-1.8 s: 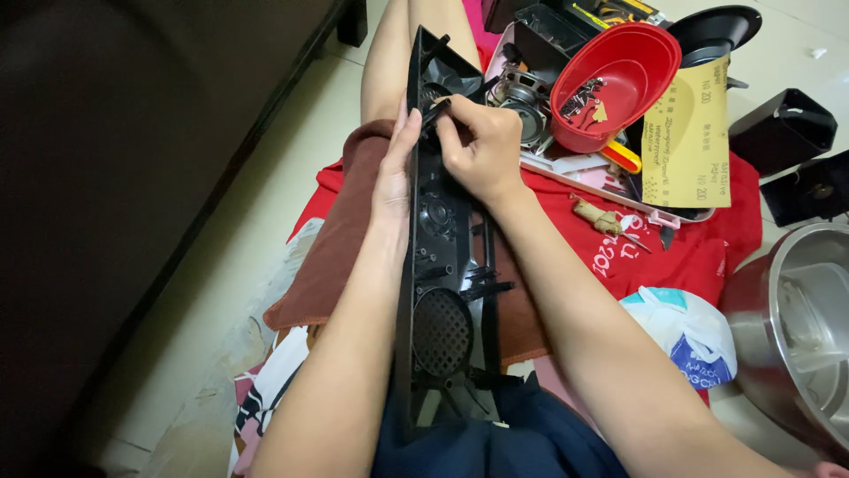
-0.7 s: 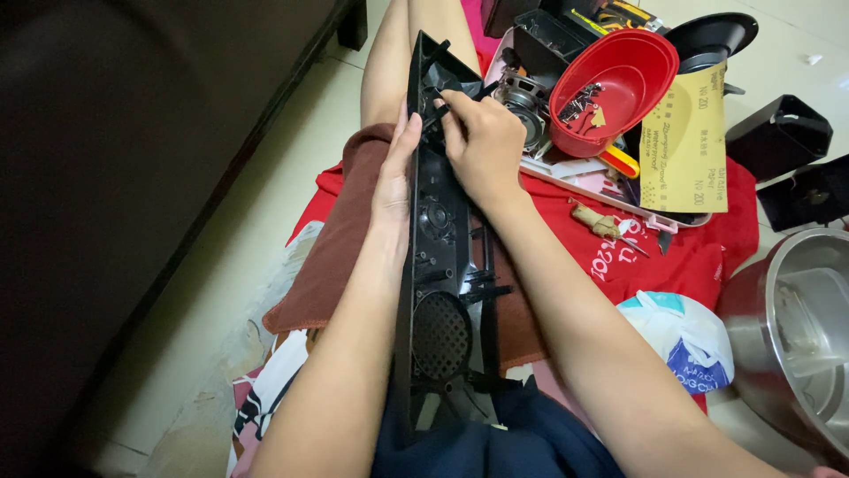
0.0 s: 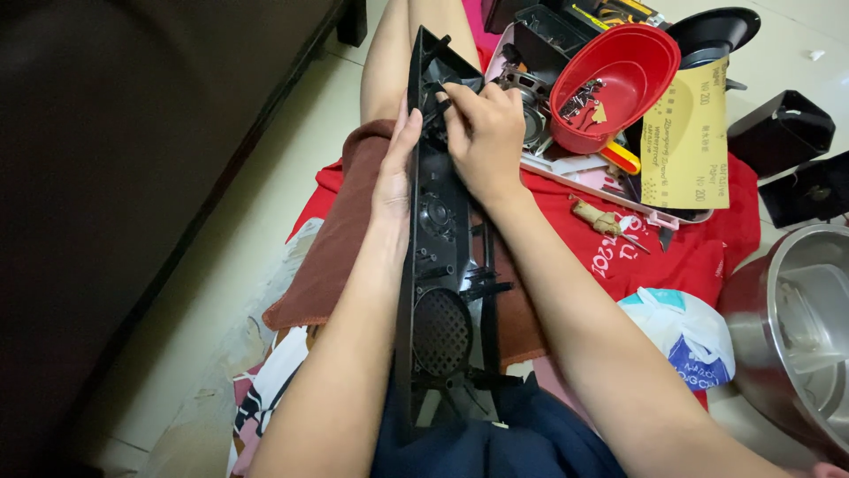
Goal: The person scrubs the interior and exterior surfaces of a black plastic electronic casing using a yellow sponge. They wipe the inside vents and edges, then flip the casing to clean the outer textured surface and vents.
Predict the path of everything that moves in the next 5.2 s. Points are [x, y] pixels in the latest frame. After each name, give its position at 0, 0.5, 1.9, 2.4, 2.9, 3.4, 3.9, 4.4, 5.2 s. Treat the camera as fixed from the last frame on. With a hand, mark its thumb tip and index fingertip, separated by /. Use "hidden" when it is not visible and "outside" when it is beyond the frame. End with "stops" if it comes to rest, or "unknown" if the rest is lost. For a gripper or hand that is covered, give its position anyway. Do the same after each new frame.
small yellow sandpaper piece: [442, 96] hidden [439, 64] [447, 73] [455, 81] [452, 79] [455, 79] [445, 76] [451, 70]
left hand: [414, 113]/[418, 83] [416, 115]/[417, 80] [424, 104]/[411, 80] [434, 98]/[425, 71] [433, 100]/[422, 75] [435, 99]/[425, 72] stops
right hand: [451, 104]/[443, 88] [469, 87]/[471, 84] [443, 85]/[442, 78] [478, 98]/[473, 93] [469, 101]/[455, 88] [467, 98]/[452, 87] [471, 96]/[455, 81] [460, 101]/[447, 84] [475, 95]/[459, 83]

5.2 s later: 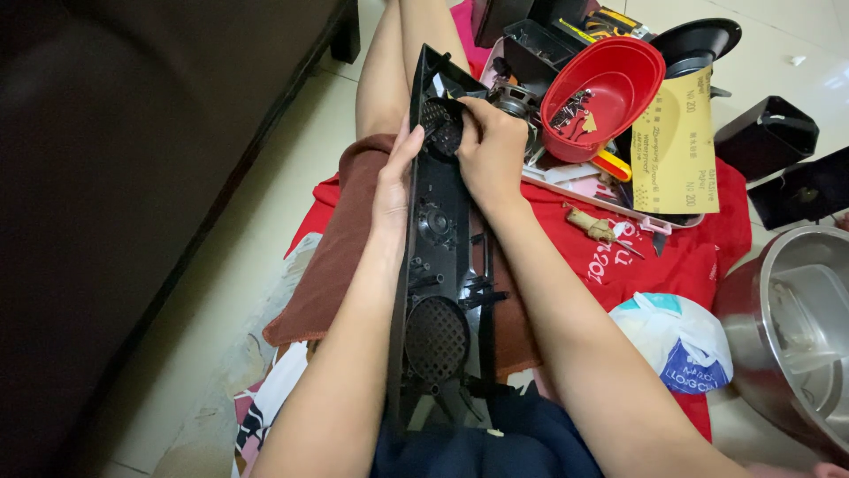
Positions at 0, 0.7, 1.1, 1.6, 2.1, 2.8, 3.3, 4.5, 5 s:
black plastic speaker casing: [442, 238] [440, 233] [442, 231] [447, 224] [447, 224] [448, 222] [455, 228] [431, 221] [428, 221]
small yellow sandpaper piece: [444, 88] [449, 82] [453, 72] [473, 61] [453, 52] [448, 69] [458, 101] [460, 117] [469, 114]
left hand: [434, 117]/[423, 89] [412, 127]/[447, 118] [408, 124]/[436, 117] [415, 128]/[450, 118] [402, 143]/[447, 117] [413, 143]/[454, 132] [427, 140]/[470, 135] [398, 117]/[411, 119] [387, 124]/[401, 124]
right hand: [468, 111]/[452, 101] [469, 102]/[452, 86] [474, 96]/[454, 79] [491, 88]/[471, 69] [479, 85]/[454, 64] [481, 95]/[461, 75] [478, 93]/[467, 101] [460, 103]/[472, 103] [481, 104]/[484, 110]

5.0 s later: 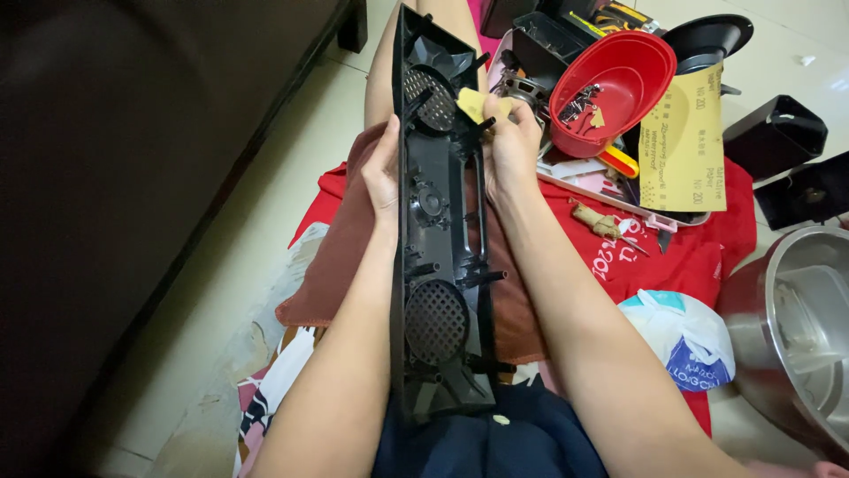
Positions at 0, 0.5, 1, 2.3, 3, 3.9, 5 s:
black plastic speaker casing: [438, 214] [437, 213] [437, 214] [467, 221] stops
small yellow sandpaper piece: [480, 106] [477, 107] [477, 109] [524, 100] [530, 103] [514, 107] [511, 107]
left hand: [399, 114]/[414, 114] [404, 109]/[417, 108] [403, 113]/[415, 106] [442, 118]/[451, 82] [450, 122]/[451, 82] [444, 123]/[447, 88] [441, 122]/[443, 81]
right hand: [492, 96]/[495, 103] [490, 98]/[494, 103] [491, 98]/[495, 104] [537, 87]/[548, 92] [540, 90]/[552, 95] [523, 96]/[533, 96] [519, 94]/[528, 97]

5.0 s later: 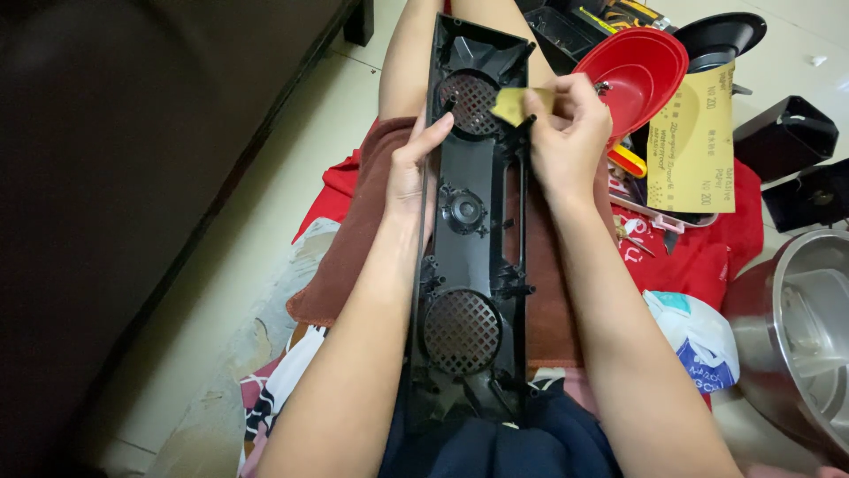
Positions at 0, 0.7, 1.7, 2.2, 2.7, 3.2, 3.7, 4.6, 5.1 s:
black plastic speaker casing: [471, 219] [471, 219] [477, 219] [462, 192] [481, 185] stops
small yellow sandpaper piece: [520, 105] [522, 101] [525, 89] [516, 95] [508, 102] [499, 108] [497, 116] [495, 130] [496, 129]
left hand: [449, 120]/[452, 78] [448, 120]/[452, 82] [449, 121]/[457, 83] [407, 106]/[417, 101] [428, 121]/[412, 115] [424, 133]/[432, 129] [427, 135]/[423, 129] [428, 127]/[407, 126] [429, 126]/[407, 123]
right hand: [528, 92]/[538, 95] [532, 90]/[540, 89] [543, 82]/[546, 96] [485, 104]/[479, 88] [518, 104]/[508, 93] [493, 123]/[478, 93] [487, 105]/[481, 110] [484, 114]/[488, 119] [478, 109]/[487, 125]

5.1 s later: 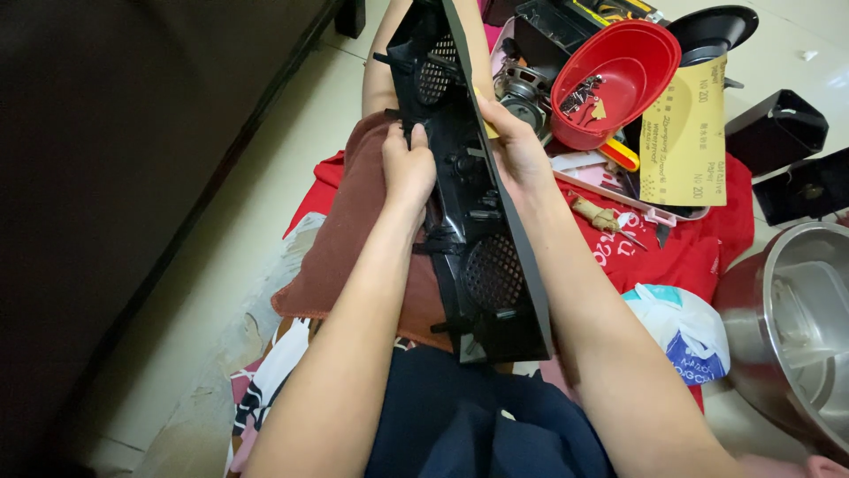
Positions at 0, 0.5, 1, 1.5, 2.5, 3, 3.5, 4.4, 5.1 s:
black plastic speaker casing: [470, 175] [468, 176] [471, 176] [470, 176] [467, 178] [469, 180] [474, 177] [464, 179] [503, 190]
small yellow sandpaper piece: [487, 119] [489, 128] [490, 125] [490, 122] [481, 127] [499, 181] [488, 108] [488, 130] [550, 104]
left hand: [420, 117]/[399, 115] [421, 118]/[399, 117] [421, 120]/[402, 116] [422, 119]/[399, 118] [418, 121]/[411, 118] [425, 124]/[422, 121] [427, 119]/[409, 116] [421, 112]/[419, 118] [480, 120]/[471, 117]
right hand: [469, 99]/[478, 115] [471, 105]/[483, 114] [466, 100]/[453, 105] [473, 108]/[489, 120] [466, 121]/[480, 124] [488, 189]/[498, 169] [482, 114]/[487, 115] [484, 109]/[488, 106] [533, 116]/[511, 109]

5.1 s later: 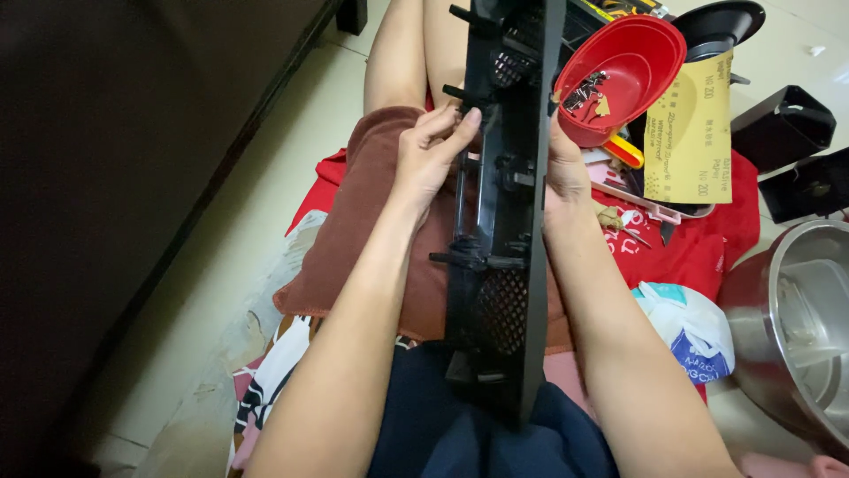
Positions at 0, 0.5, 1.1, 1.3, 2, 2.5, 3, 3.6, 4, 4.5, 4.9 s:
black plastic speaker casing: [507, 189] [483, 175] [444, 168] [442, 165] stops
small yellow sandpaper piece: [554, 101] [524, 83] [476, 124] [462, 124] [472, 122] [468, 120] [476, 115] [477, 125] [479, 114] [484, 118] [468, 131]
left hand: [484, 118]/[474, 114] [387, 94]/[438, 84] [420, 118]/[424, 105] [425, 107]/[428, 99] [435, 102]/[428, 92] [434, 104]/[426, 93] stops
right hand: [537, 114]/[515, 106] [518, 96]/[518, 89] [459, 111]/[474, 113] [442, 112]/[447, 125] [445, 108]/[454, 124] [440, 119]/[449, 123] [463, 103]/[457, 123] [461, 112]/[462, 119] [472, 103]/[464, 123] [476, 107]/[470, 115] [457, 126]/[457, 122]

